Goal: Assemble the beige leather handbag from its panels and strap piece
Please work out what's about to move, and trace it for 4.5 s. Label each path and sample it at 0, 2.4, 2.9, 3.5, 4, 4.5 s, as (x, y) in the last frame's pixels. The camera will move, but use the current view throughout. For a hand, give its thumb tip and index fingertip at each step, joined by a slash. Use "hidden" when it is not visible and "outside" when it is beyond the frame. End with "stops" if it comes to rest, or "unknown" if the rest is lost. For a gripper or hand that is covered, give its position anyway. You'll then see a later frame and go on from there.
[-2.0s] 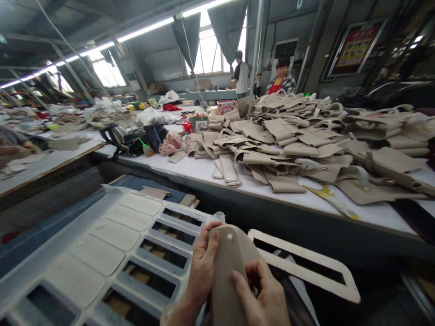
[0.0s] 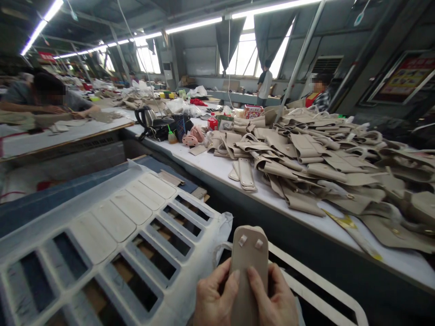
beige leather handbag body: (249, 279) (241, 269) (242, 271) (249, 273) (240, 277) (239, 280)
right hand: (251, 267)/(254, 278) (255, 260)/(247, 253) (262, 257)/(259, 242) (266, 259)/(268, 239) (253, 263)/(251, 243) (253, 253)/(254, 267)

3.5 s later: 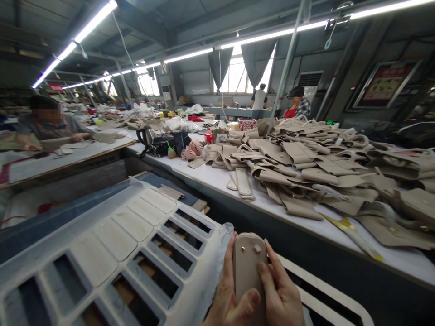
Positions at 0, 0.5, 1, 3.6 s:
beige leather handbag body: (249, 281) (240, 284) (240, 288) (393, 156)
white slotted plastic rack: (120, 267) (120, 267) (120, 267) (154, 234)
left hand: (251, 289)/(231, 239) (237, 260)/(235, 244) (238, 263)/(236, 249) (202, 211)/(200, 207)
right hand: (262, 263)/(265, 244) (249, 266)/(247, 247) (249, 257)/(252, 271) (290, 190)/(288, 181)

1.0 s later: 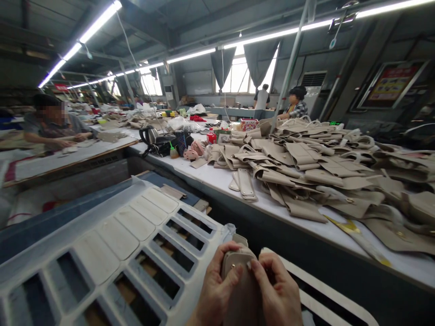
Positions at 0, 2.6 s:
beige leather handbag body: (243, 292) (402, 158)
white slotted plastic rack: (122, 266) (161, 230)
left hand: (241, 266)/(239, 251) (205, 211)/(202, 207)
right hand: (252, 260)/(255, 275) (293, 192)/(292, 182)

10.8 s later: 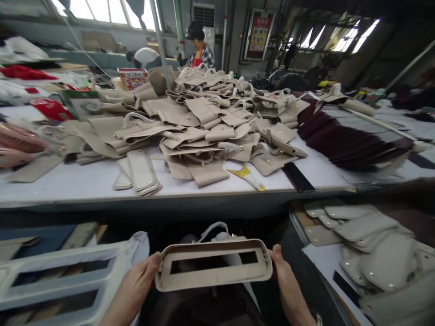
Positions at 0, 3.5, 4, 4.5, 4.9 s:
beige leather handbag body: (214, 254) hidden hidden outside outside
cream slotted oblong frame: (214, 264) hidden hidden outside outside
white slotted plastic rack: (34, 285) hidden hidden outside outside
left hand: (173, 252)/(167, 273) outside unknown

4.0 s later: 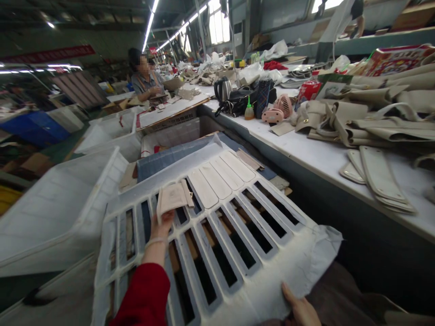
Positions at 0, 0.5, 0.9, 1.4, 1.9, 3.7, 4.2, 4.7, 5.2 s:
rounded beige panel with flap: (173, 197) (216, 237) outside hidden hidden outside outside outside outside
white slotted plastic rack: (196, 220) (228, 196) stops
right hand: (280, 281)/(277, 279) (267, 273)/(275, 287) outside unknown

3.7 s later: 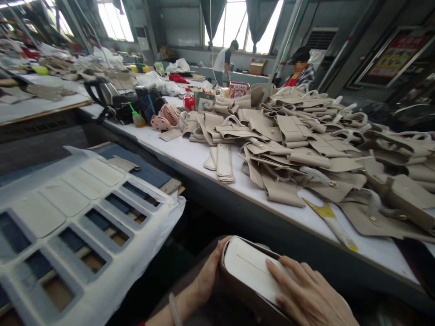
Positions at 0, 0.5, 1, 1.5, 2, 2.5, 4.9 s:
beige leather handbag body: (255, 294) (257, 293) (253, 282) (267, 283) (276, 283) (281, 282) (270, 285)
rounded beige panel with flap: (272, 281) (274, 280) (271, 275) (279, 281) (284, 285) (288, 283) (276, 281)
right hand: (278, 294)/(268, 264) (276, 290)/(268, 269) (249, 276)/(240, 256) (240, 266)/(234, 254) (244, 266)/(237, 251) (246, 265)/(239, 250) outside/(314, 318)

